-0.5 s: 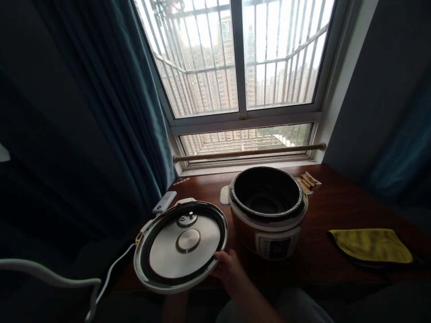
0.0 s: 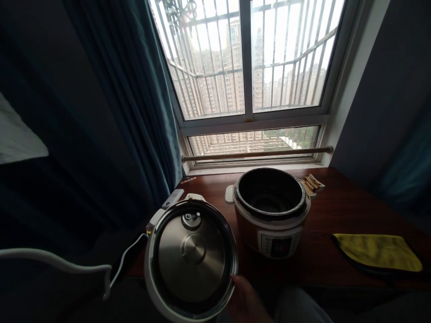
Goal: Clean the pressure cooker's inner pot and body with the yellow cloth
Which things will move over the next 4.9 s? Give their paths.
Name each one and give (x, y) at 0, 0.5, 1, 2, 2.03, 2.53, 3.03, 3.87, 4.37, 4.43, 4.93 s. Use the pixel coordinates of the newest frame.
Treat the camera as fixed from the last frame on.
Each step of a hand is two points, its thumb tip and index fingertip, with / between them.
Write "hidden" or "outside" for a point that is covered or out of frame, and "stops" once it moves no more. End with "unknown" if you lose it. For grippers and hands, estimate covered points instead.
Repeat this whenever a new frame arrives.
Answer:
red and white pressure cooker body: (271, 218) (271, 218) (271, 218) (271, 218) (271, 218) (271, 218) (271, 218) (271, 218) (271, 218) (273, 227) (272, 228)
round pressure cooker lid: (191, 258) (223, 189) (261, 179) (267, 186) stops
right hand: (234, 273)/(224, 275) (313, 252)/(285, 248) (326, 179)/(320, 165) (312, 181)/(303, 172) (312, 181)/(303, 172) (309, 184)/(303, 175) (316, 177)/(308, 170) (318, 177)/(309, 171) (316, 177)/(310, 172) (316, 177)/(309, 173) (311, 174)/(299, 173)

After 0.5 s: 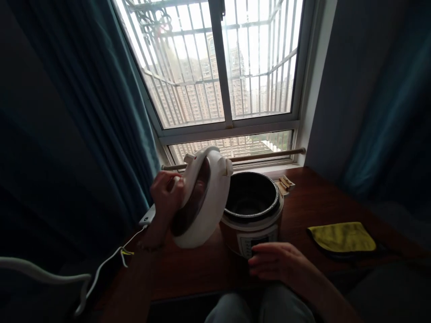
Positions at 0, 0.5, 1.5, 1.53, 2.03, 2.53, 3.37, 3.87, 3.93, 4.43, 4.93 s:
red and white pressure cooker body: (251, 220) (251, 220) (251, 220) (251, 220) (251, 220) (251, 220) (251, 220) (251, 220) (251, 230) stops
round pressure cooker lid: (201, 197) (239, 184) (246, 190) stops
left hand: (187, 174)/(188, 173) (243, 164)/(240, 162) (259, 172)/(252, 167) (259, 172)/(252, 167) (260, 175)/(253, 171) (259, 178)/(252, 173) (262, 174)/(248, 172) (211, 180)/(213, 182) (211, 185)/(213, 190) (211, 192)/(214, 197) (213, 190)/(213, 196)
right hand: (278, 248)/(256, 249) (290, 179)/(287, 168) (283, 182)/(276, 175) (283, 182)/(276, 175) (282, 185)/(277, 177) (288, 178)/(282, 172) (289, 178)/(283, 172) (289, 178)/(284, 174) (288, 178)/(283, 174) (283, 176)/(274, 175) (281, 175)/(274, 175)

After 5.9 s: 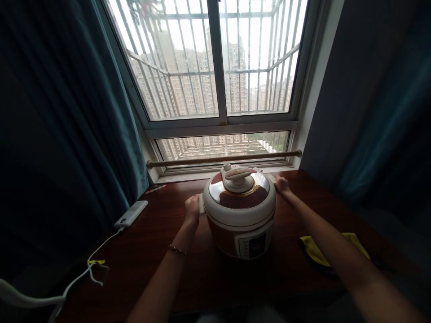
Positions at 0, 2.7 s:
red and white pressure cooker body: (241, 231) (305, 199)
round pressure cooker lid: (239, 191) (309, 170)
yellow cloth with dark edging: (334, 249) (320, 249)
left hand: (199, 195)/(200, 200) (216, 238)/(209, 228)
right hand: (275, 171)/(270, 179) (293, 252)/(303, 242)

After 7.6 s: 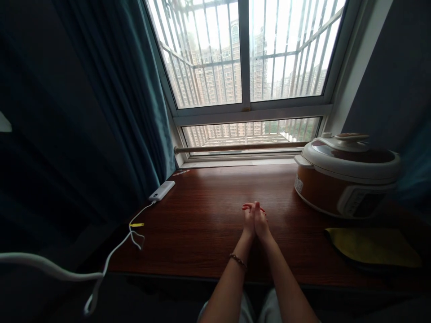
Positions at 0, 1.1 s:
left hand: (255, 202)/(262, 211) (247, 203)/(254, 204)
right hand: (257, 203)/(243, 206) (248, 206)/(245, 211)

